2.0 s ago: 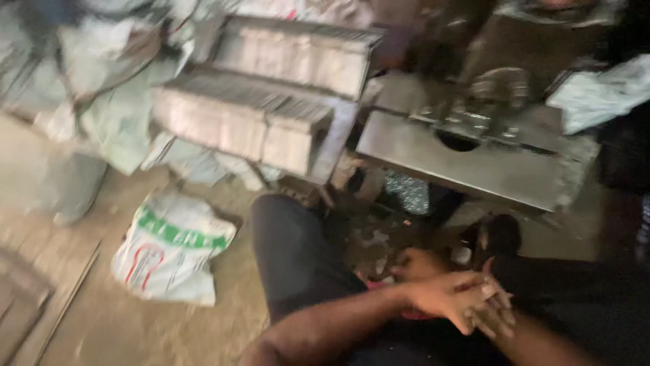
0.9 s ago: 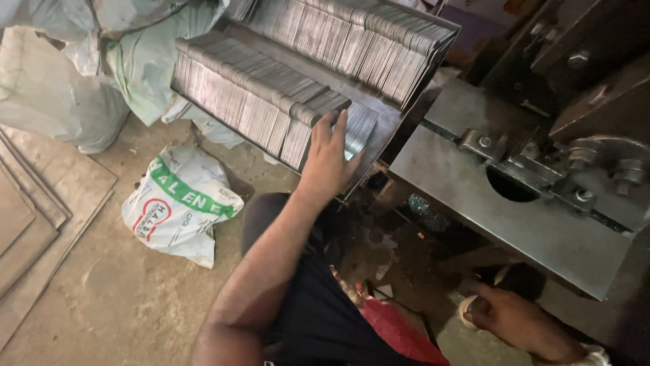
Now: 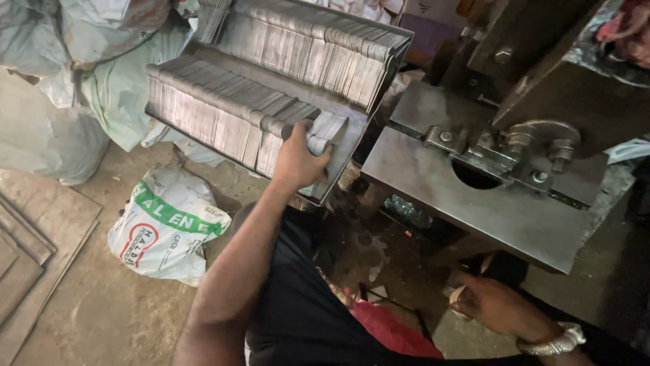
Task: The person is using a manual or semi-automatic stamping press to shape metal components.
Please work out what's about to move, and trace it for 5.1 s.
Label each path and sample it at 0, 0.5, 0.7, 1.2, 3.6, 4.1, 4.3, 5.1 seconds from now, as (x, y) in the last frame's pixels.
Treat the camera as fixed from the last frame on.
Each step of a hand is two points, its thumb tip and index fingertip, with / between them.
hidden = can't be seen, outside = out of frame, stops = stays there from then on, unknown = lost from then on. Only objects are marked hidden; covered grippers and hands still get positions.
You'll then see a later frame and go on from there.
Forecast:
stack of notched metal plates: (324, 134) (373, 134) (396, 130) (405, 127) (444, 108) (439, 137) stops
left hand: (330, 149)/(308, 125) (382, 154)/(364, 118) (401, 151)/(403, 116) (410, 177)/(438, 132) (451, 143)/(457, 119) (491, 221)/(500, 205) (486, 229)/(498, 210) (497, 220)/(506, 201)
right hand: (453, 306)/(453, 288) (458, 316)/(460, 288) (458, 323)/(459, 285) (456, 324)/(457, 284) (420, 321)/(419, 298) (523, 262)/(524, 238) (544, 223)/(548, 208) (542, 199)/(544, 187)

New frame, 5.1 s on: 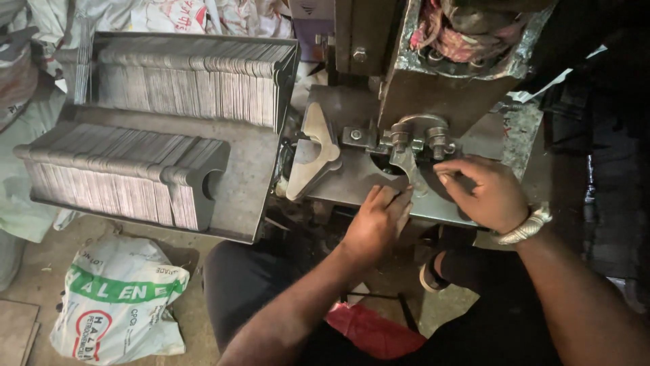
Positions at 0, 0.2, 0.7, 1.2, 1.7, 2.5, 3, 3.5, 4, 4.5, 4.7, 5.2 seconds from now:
notched metal plate: (408, 173) (405, 170) (410, 212) (404, 186) (406, 194) (487, 169) (487, 169) (487, 169) (487, 169) (487, 169) (487, 169) hidden
notched metal plate: hidden hidden hidden hidden (376, 185) (419, 169) (411, 170) (409, 187) (405, 182) (452, 192) (499, 175) (484, 158)
notched metal plate: hidden hidden hidden hidden hidden hidden hidden hidden (323, 143) (407, 174) (415, 172) (419, 169)
left hand: (409, 210)/(411, 190) (409, 211)/(409, 191) (341, 182)/(336, 163) (310, 177)/(313, 155) (379, 218)/(385, 199) (410, 208)/(411, 193) (404, 211)/(406, 183) (318, 176)/(311, 152) (316, 174)/(313, 150) (389, 217)/(407, 196) (409, 207)/(412, 186) (409, 210)/(413, 185)
right hand: (440, 180)/(439, 167) (431, 202)/(413, 175) (417, 196)/(411, 201) (412, 167)/(405, 176) (412, 176)/(407, 183) (479, 147)/(485, 144) (420, 211)/(408, 183) (416, 171)/(408, 183) (414, 163)/(406, 174) (461, 181)/(457, 179) (502, 161)/(500, 160) (489, 145)/(498, 132)

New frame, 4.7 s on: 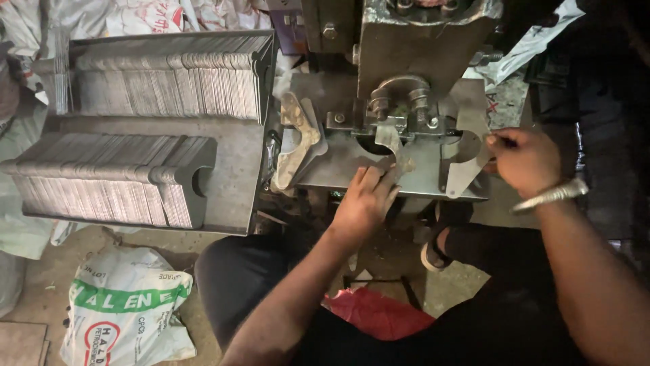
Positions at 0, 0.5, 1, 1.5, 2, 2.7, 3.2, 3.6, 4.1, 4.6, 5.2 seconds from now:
notched metal plate: (479, 150) (464, 136) (464, 136) (464, 136) (464, 136) hidden hidden hidden hidden hidden hidden
notched metal plate: (395, 155) (401, 150) (384, 157) (385, 167) (384, 167) (482, 141) (476, 131) (463, 132) stops
notched metal plate: hidden hidden hidden hidden (308, 133) (395, 160) (393, 150) (393, 153) (392, 159) (390, 167) (386, 167)
left hand: (395, 192)/(396, 170) (395, 195)/(397, 169) (390, 200)/(387, 179) (298, 164)/(292, 142) (304, 162)/(300, 142) (387, 208)/(397, 184) (387, 193)/(392, 172) (389, 193)/(393, 175) (393, 197)/(389, 186) (304, 167)/(294, 144) (328, 179)/(330, 158)
right hand: (484, 138)/(482, 137) (471, 123)/(478, 109) (403, 197)/(387, 170) (394, 150)/(385, 158) (395, 150)/(387, 157) (500, 139)/(493, 143) (490, 128)/(484, 128) (466, 125)/(472, 112) (410, 196)/(392, 169) (398, 154)/(390, 161) (394, 153)/(389, 158)

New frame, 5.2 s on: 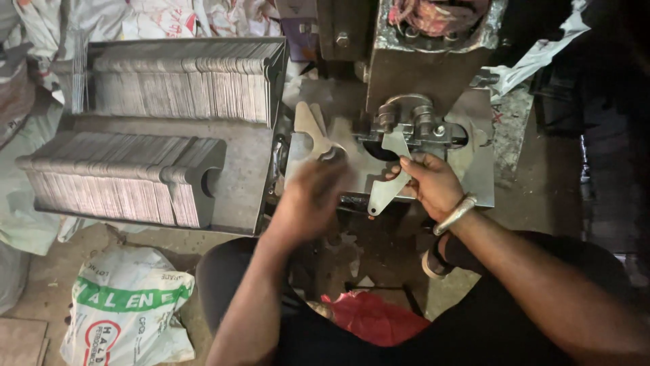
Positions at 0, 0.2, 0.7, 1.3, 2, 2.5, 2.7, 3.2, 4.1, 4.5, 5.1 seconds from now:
notched metal plate: (396, 173) (408, 176) (471, 142) (478, 147) (478, 147) (478, 147) (478, 147) hidden hidden hidden hidden
notched metal plate: (345, 145) (388, 180) (404, 158) (404, 154) (397, 169) (397, 173) (394, 173) (472, 140) stops
notched metal plate: hidden hidden hidden hidden hidden (330, 148) (366, 183) (408, 157) (387, 178) (385, 181) (388, 170)
left hand: (340, 183)/(343, 162) (379, 203)/(384, 183) (400, 199)/(401, 185) (401, 201)/(402, 183) (309, 171)/(305, 151) (335, 187)/(338, 161) (373, 208)/(378, 187) (400, 198)/(402, 178) (396, 208)/(388, 187) (306, 172)/(298, 144) (317, 170)/(315, 147)
right hand: (405, 159)/(399, 164) (425, 171)/(420, 172) (480, 130)/(481, 127) (423, 194)/(408, 165) (402, 150)/(397, 162) (404, 150)/(397, 162) (407, 162)/(404, 167) (482, 135)/(490, 129) (402, 203)/(388, 180) (402, 158)/(393, 167) (405, 150)/(395, 160)

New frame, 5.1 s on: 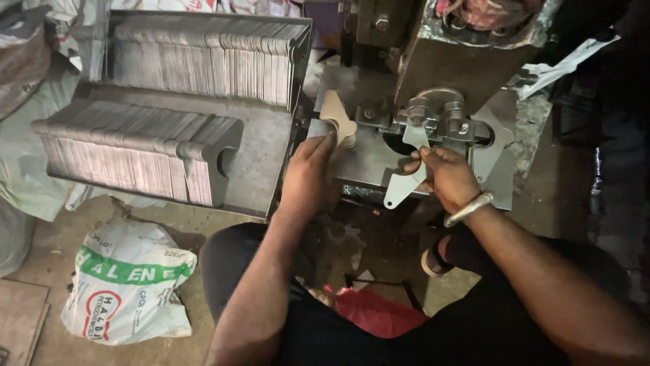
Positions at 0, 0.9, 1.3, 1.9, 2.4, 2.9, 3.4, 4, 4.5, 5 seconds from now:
notched metal plate: (414, 166) (500, 146) (506, 136) (506, 136) (506, 136) (506, 136) hidden hidden hidden hidden
notched metal plate: (340, 124) (435, 155) (434, 156) (417, 186) (412, 168) (428, 179) (495, 144) (504, 146) stops
notched metal plate: hidden hidden hidden hidden (336, 125) (417, 161) (424, 155) (424, 153) (421, 185) (411, 167)
left hand: (336, 161)/(336, 137) (419, 198)/(423, 173) (420, 198)/(426, 173) (344, 161)/(337, 141) (324, 158)/(328, 139) (395, 202)/(410, 182) (414, 198)/(424, 173) (418, 201)/(421, 179) (341, 161)/(334, 139) (321, 161)/(326, 141)
right hand: (425, 149)/(414, 158) (502, 129)/(508, 128) (482, 152)/(481, 137) (418, 180)/(411, 182) (419, 151)/(412, 160) (443, 168)/(437, 168) (505, 126)/(507, 122) (434, 197)/(425, 165) (426, 168)/(417, 177) (417, 147)/(409, 158)

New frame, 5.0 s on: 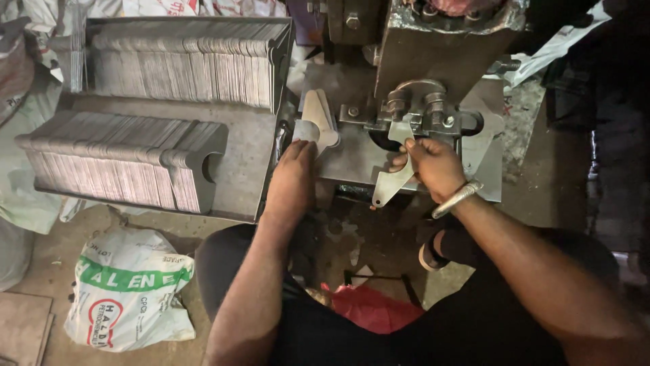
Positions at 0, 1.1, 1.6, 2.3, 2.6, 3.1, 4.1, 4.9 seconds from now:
notched metal plate: (401, 165) (512, 139) (478, 135) (488, 132) (488, 132) (488, 132) hidden hidden
notched metal plate: hidden (415, 154) (413, 155) (400, 161) (403, 179) (400, 168) (480, 134) (483, 120)
notched metal plate: hidden hidden hidden hidden hidden (320, 127) (405, 150) (393, 158)
left hand: (309, 164)/(313, 143) (409, 189)/(412, 167) (410, 193)/(414, 169) (402, 200)/(398, 183) (325, 168)/(313, 138) (317, 167)/(318, 142) (405, 195)/(406, 174) (409, 198)/(398, 167)
right hand: (407, 143)/(400, 154) (527, 128)/(519, 134) (494, 114)/(497, 110) (411, 199)/(400, 176) (409, 162)/(401, 169) (410, 148)/(402, 156) (497, 111)/(499, 108) (418, 187)/(401, 160)

